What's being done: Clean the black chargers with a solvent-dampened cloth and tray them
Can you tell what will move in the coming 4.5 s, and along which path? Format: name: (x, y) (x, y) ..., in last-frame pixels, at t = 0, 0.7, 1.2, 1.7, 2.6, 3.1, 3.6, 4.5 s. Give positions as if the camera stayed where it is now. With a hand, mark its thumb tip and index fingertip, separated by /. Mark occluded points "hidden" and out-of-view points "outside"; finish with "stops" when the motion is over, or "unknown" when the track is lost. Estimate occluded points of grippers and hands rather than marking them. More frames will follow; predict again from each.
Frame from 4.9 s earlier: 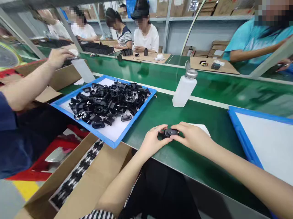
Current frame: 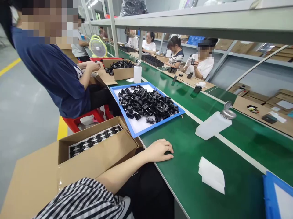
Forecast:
white cleaning cloth: (212, 175) (212, 175) (212, 178) (212, 155) (239, 111) (237, 112) (234, 111) (233, 112)
left hand: (173, 157)/(173, 154) (185, 155)/(184, 154) (215, 176)/(212, 167) (214, 149)/(214, 140) (215, 157)/(215, 152) (218, 160)/(216, 156) (218, 161)/(215, 159) (216, 164)/(216, 161)

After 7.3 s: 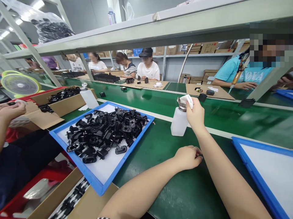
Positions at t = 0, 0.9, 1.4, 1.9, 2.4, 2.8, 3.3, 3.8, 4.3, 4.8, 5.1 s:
white cleaning cloth: (187, 101) (190, 104) (188, 102) (187, 104) (188, 103) (187, 105) (190, 101) (187, 104) (188, 103) (180, 107) (181, 107)
right hand: (187, 103)/(185, 99) (190, 105)/(184, 102) (188, 104)/(184, 99) (187, 105)/(183, 100) (188, 105)/(184, 100) (189, 107)/(182, 104) (192, 103)/(187, 102) (189, 106)/(184, 101) (189, 106)/(184, 101) (187, 112)/(180, 107) (189, 113)/(179, 108)

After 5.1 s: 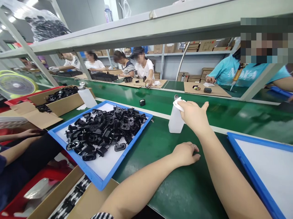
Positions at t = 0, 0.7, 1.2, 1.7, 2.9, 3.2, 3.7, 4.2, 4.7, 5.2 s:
white cleaning cloth: (179, 104) (186, 98) (185, 100) (184, 101) (205, 115) (204, 114) (204, 114) (190, 110) (169, 169) (169, 192)
black charger body: (142, 102) (142, 102) (142, 102) (142, 102) (142, 102) (142, 102) (183, 100) (150, 177) (156, 181) (157, 178)
left hand: (200, 155)/(198, 154) (199, 156)/(197, 152) (199, 156)/(198, 153) (200, 158)/(198, 154) (164, 108)/(162, 111) (181, 108)/(180, 107) (181, 102)/(181, 100) (156, 184)/(152, 158) (163, 183)/(160, 170) (161, 182)/(160, 169)
right hand: (186, 110)/(176, 105) (187, 100)/(182, 96) (187, 104)/(179, 98) (186, 104)/(179, 98) (206, 114)/(209, 112) (206, 114)/(208, 112) (206, 114)/(208, 111) (190, 108)/(190, 105) (170, 176)/(163, 166) (171, 195)/(164, 179)

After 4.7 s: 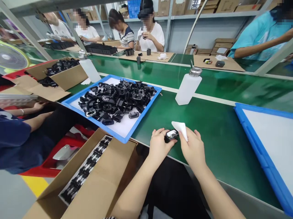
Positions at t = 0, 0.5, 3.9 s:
white cleaning cloth: (180, 129) (181, 143) (223, 139)
left hand: (174, 140)/(171, 132) (172, 139)/(170, 131) (128, 109)/(132, 114)
right hand: (183, 132)/(176, 127) (184, 144)/(177, 135) (193, 143)/(188, 132)

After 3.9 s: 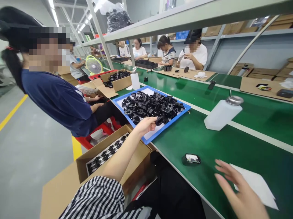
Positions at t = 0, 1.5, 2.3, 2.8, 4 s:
black charger body: (191, 159) (190, 159) (195, 158) (197, 159) (200, 170)
black charger plug cap: (159, 120) (194, 157) (196, 156) (199, 157) (204, 169)
left hand: (157, 118)/(159, 122) (192, 163)/(192, 154) (192, 164)/(188, 155) unknown
right hand: (215, 173)/(212, 161) (197, 160)/(191, 155) (198, 161)/(195, 161) (198, 162)/(196, 163) (200, 178)/(205, 169)

